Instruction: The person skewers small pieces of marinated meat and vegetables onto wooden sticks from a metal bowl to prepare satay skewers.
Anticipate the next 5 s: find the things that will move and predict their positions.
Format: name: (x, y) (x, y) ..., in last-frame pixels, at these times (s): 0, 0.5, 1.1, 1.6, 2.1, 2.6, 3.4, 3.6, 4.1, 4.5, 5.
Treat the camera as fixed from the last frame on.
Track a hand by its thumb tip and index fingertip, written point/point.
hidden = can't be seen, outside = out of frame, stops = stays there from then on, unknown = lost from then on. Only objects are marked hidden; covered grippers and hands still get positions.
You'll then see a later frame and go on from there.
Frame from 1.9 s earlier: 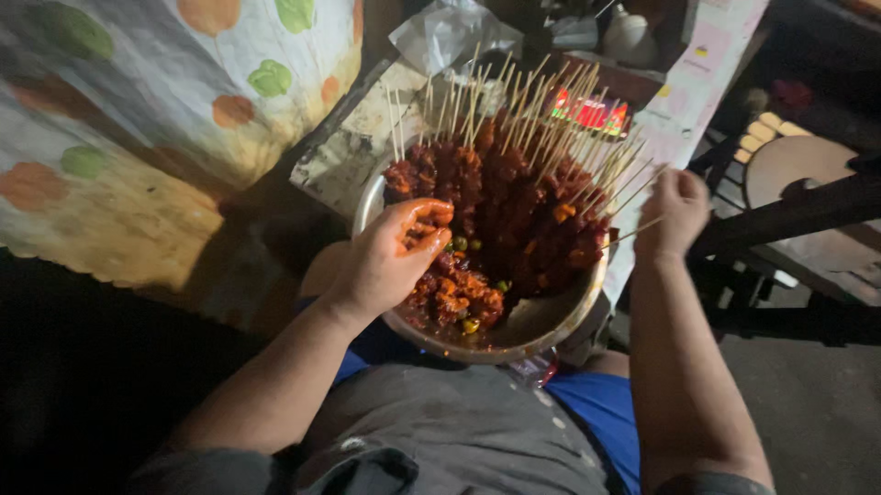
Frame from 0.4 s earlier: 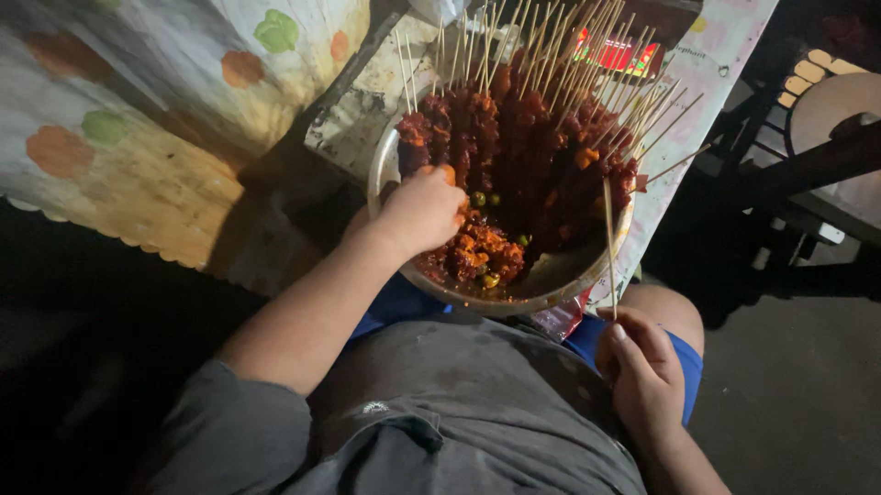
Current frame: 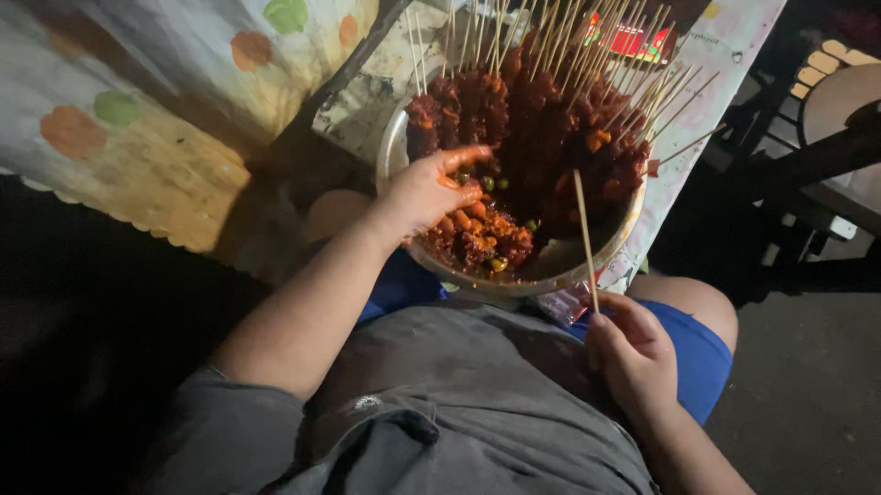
wooden skewer: (586, 242) (576, 247) (516, 239) (499, 241) (496, 240) (497, 240) (503, 241) (502, 239) (507, 235) (511, 237) (513, 226)
rounded red marinated meat chunk: hidden (486, 199) (468, 163) (458, 171) (458, 180) (465, 188) (474, 190) (476, 193) (487, 190) (494, 202) (506, 212)
left hand: (473, 196)/(482, 164) (494, 203)/(505, 186) (455, 138)/(474, 143) (452, 149)/(456, 148) (452, 156)/(457, 154) (459, 165)/(465, 167) (458, 163)/(481, 173) (464, 166)/(489, 172) (471, 170)/(496, 171) (487, 181)/(512, 188) (501, 192)/(522, 202)
right hand: (598, 321)/(587, 301) (585, 324)/(575, 311) (538, 309)/(531, 300) (525, 305)/(519, 298) (524, 304)/(518, 297) (523, 303)/(517, 295) (527, 304)/(521, 297) (527, 302)/(521, 295) (526, 301)/(521, 295) (527, 298)/(520, 294) (530, 297)/(534, 288)

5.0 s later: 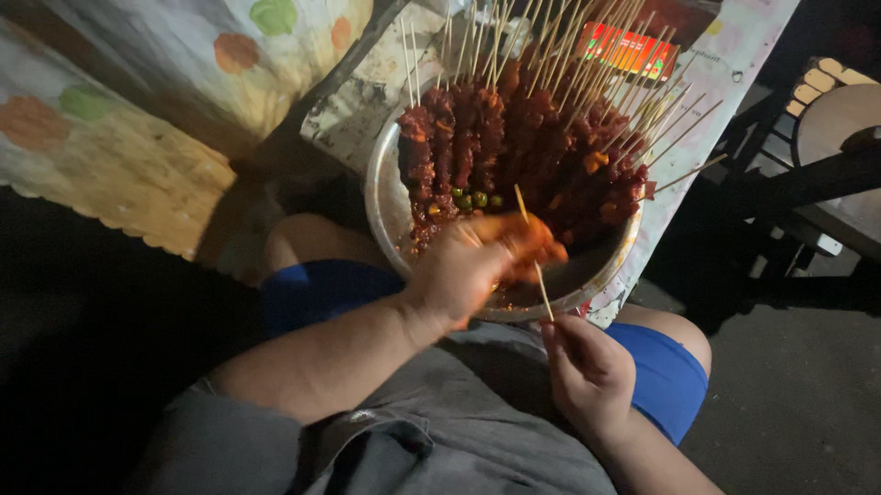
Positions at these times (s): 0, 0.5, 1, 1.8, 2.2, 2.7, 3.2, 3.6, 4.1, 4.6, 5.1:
wooden skewer: (534, 256) (536, 249) (549, 249) (559, 250) (562, 251) (562, 249) (562, 250) (561, 249) (558, 250) (554, 252) (544, 259)
rounded red marinated meat chunk: (533, 249) (542, 263) (552, 265) (560, 269) (563, 269) (563, 266) (563, 268) (563, 268) (559, 268) (556, 269) (547, 275)
dark red marinated meat piece: hidden hidden hidden hidden hidden (471, 215) (474, 211) (468, 215) (461, 205) (483, 193) (493, 179)
left hand: (530, 229)/(550, 238) (539, 259)/(552, 230) (435, 208)/(430, 203) (439, 259)/(443, 239) (454, 239)/(467, 233) (486, 226)/(488, 215) (478, 215)/(493, 207) (473, 216)/(480, 205) (473, 221)/(481, 203) (485, 197)/(497, 184) (474, 167)/(497, 173)
right hand: (549, 331)/(553, 322) (555, 325)/(552, 318) (564, 329)/(559, 318) (572, 334)/(567, 320) (574, 331)/(569, 321) (573, 331)/(567, 318) (573, 334)/(567, 320) (573, 334)/(567, 320) (571, 333)/(565, 320) (566, 334)/(561, 323) (560, 336)/(554, 325)

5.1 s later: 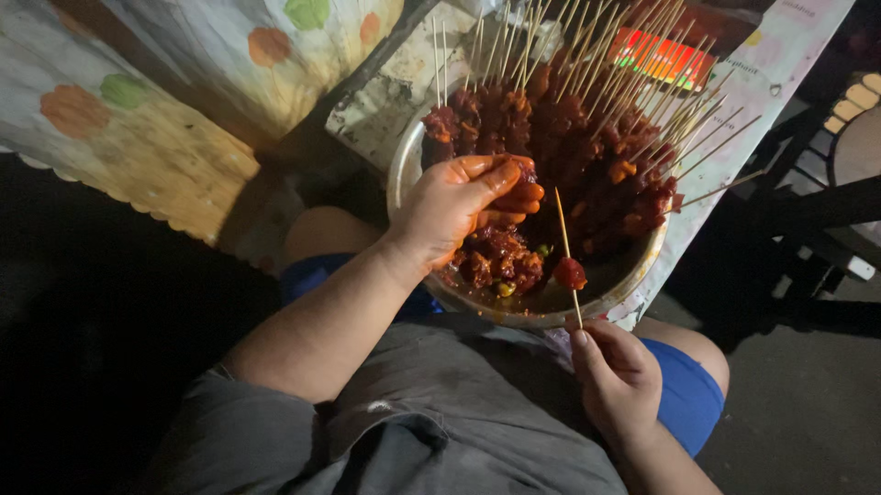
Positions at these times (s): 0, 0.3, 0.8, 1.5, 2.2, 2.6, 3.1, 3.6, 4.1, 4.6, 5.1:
wooden skewer: (569, 258) (550, 258) (547, 259) (554, 260) (570, 255) (572, 255) (572, 257) (571, 258) (560, 256) (540, 261) (542, 261)
rounded red marinated meat chunk: (570, 275) (554, 276) (551, 278) (558, 278) (572, 274) (574, 275) (576, 275) (574, 276) (563, 274) (547, 279) (549, 280)
dark red marinated meat piece: (524, 175) (523, 178) (526, 191) (550, 229) (567, 245) (569, 244) (570, 244) (568, 246) (557, 245) (538, 250) (540, 253)
small red marinated meat piece: hidden hidden hidden hidden hidden hidden hidden (489, 233) (525, 184) (512, 192) (524, 208)
left hand: (506, 162)/(528, 169) (507, 160)/(525, 178) (513, 176)/(533, 182) (554, 230)/(568, 241) (476, 203)/(469, 194) (453, 247)/(450, 248) (460, 245)/(460, 245) (499, 235)/(517, 223) (515, 176)/(528, 168) (514, 174)/(525, 167) (533, 198)/(543, 196)
right hand: (580, 337)/(575, 326) (569, 338)/(565, 327) (568, 339)/(563, 325) (572, 337)/(567, 328) (585, 338)/(581, 326) (586, 338)/(583, 324) (586, 339)/(582, 325) (583, 338)/(578, 325) (577, 335)/(573, 324) (562, 338)/(559, 329) (564, 338)/(565, 325)

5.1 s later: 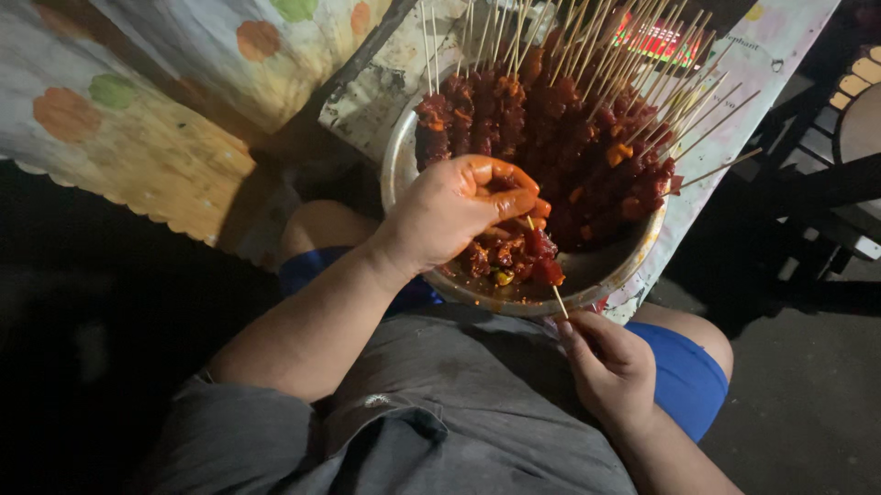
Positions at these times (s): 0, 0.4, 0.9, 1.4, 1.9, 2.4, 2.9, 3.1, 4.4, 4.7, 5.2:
wooden skewer: (542, 254) (543, 255) (543, 257) (552, 257) (553, 256) (561, 241) (556, 239) (560, 238) (559, 236) (564, 234) (578, 234)
rounded red marinated meat chunk: (549, 274) (549, 275) (549, 279) (557, 277) (557, 270) (565, 258) (560, 255) (563, 254) (566, 272) (574, 270) (583, 271)
dark red marinated meat piece: (540, 246) (540, 249) (540, 253) (551, 251) (552, 241) (558, 226) (554, 222) (559, 220) (564, 248) (569, 243) (579, 247)
small red marinated meat piece: (520, 201) (528, 209) (529, 221) (542, 224) (541, 205) (551, 191) (546, 190) (553, 189) (558, 219) (562, 217) (574, 218)
left hand: (529, 189)/(540, 188) (526, 183)/(535, 187) (535, 215)/(540, 206) (537, 201)/(543, 201) (542, 213)/(546, 189) (568, 246)/(576, 246) (562, 234)/(582, 248) (565, 232)/(585, 256) (558, 214)/(580, 224) (572, 242)/(588, 226) (463, 223)/(459, 221)
right hand: (565, 331)/(566, 319) (563, 332)/(563, 321) (564, 334)/(563, 324) (572, 337)/(572, 326) (572, 336)/(565, 325) (572, 328)/(569, 319) (567, 325)/(567, 318) (565, 323)/(563, 316) (573, 320)/(572, 315) (576, 323)/(571, 314) (588, 326)/(583, 313)

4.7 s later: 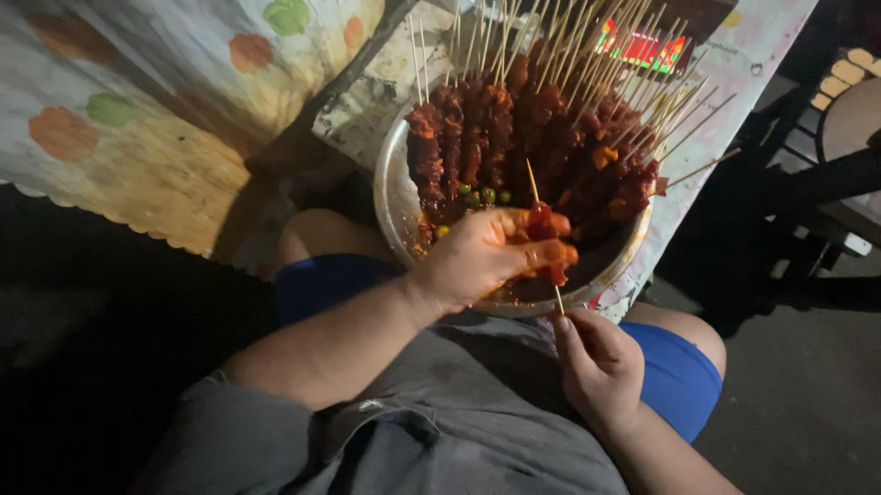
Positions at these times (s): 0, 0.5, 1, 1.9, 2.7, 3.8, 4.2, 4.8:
wooden skewer: (545, 238) (559, 237) (554, 245) (552, 246) (543, 243) (525, 256) (520, 260) (539, 254)
rounded red marinated meat chunk: (555, 272) (565, 273) (560, 280) (558, 279) (551, 274) (535, 284) (532, 292) (547, 285)
dark red marinated meat piece: (549, 246) (561, 249) (555, 256) (553, 257) (544, 252) (527, 263) (523, 270) (540, 263)
small red marinated meat piece: (541, 221) (554, 221) (550, 228) (547, 228) (537, 226) (517, 238) (512, 246) (531, 237)
long marinated meat piece: hidden hidden hidden (475, 227) (481, 184) (471, 178) (469, 203) (479, 218)
left hand: (549, 245)/(565, 229) (446, 230)/(444, 228) (442, 269)/(440, 261) (489, 222)/(502, 220) (479, 186)/(489, 174) (475, 185)/(485, 158) (477, 178)/(482, 166) (479, 218)/(496, 202)
right hand: (560, 324)/(555, 315) (572, 327)/(567, 314) (567, 330)/(565, 317) (568, 332)/(563, 318) (563, 327)/(559, 319) (550, 335)/(544, 323) (549, 341)/(543, 328) (561, 335)/(555, 325)

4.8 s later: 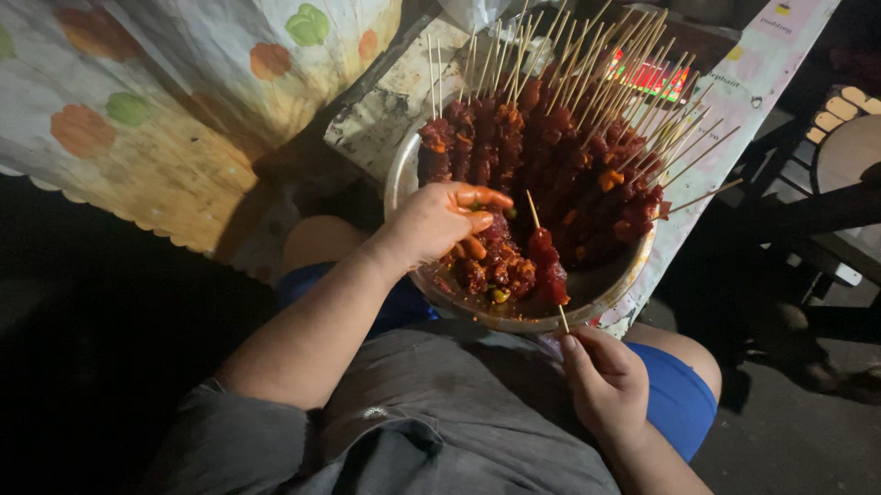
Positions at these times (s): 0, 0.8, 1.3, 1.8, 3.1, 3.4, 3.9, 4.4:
wooden skewer: (548, 261) (556, 258) (532, 263) (528, 268) (522, 269) (520, 268) (537, 268) (538, 267)
rounded red marinated meat chunk: (555, 293) (561, 289) (542, 292) (541, 300) (534, 302) (532, 302) (547, 298) (549, 298)
dark red marinated meat piece: (549, 271) (557, 267) (535, 270) (532, 278) (525, 282) (524, 282) (541, 278) (542, 277)
small red marinated meat piece: (541, 245) (551, 240) (525, 247) (522, 254) (516, 260) (516, 260) (532, 256) (532, 256)
long marinated meat piece: (491, 224) (498, 184) (492, 189) (493, 203) (487, 213) (493, 220) (516, 221) (512, 220)
left hand: (491, 223)/(509, 208) (495, 176)/(507, 159) (488, 165)/(499, 157) (499, 191)/(512, 183) (494, 178)/(499, 176) (502, 188)/(503, 181) (509, 201)/(515, 192) (498, 187)/(513, 193)
right hand: (568, 343)/(561, 332) (574, 343)/(567, 329) (557, 343)/(549, 333) (555, 346)/(549, 335) (547, 347)/(546, 340) (547, 346)/(546, 337) (557, 344)/(556, 333) (561, 342)/(562, 331)

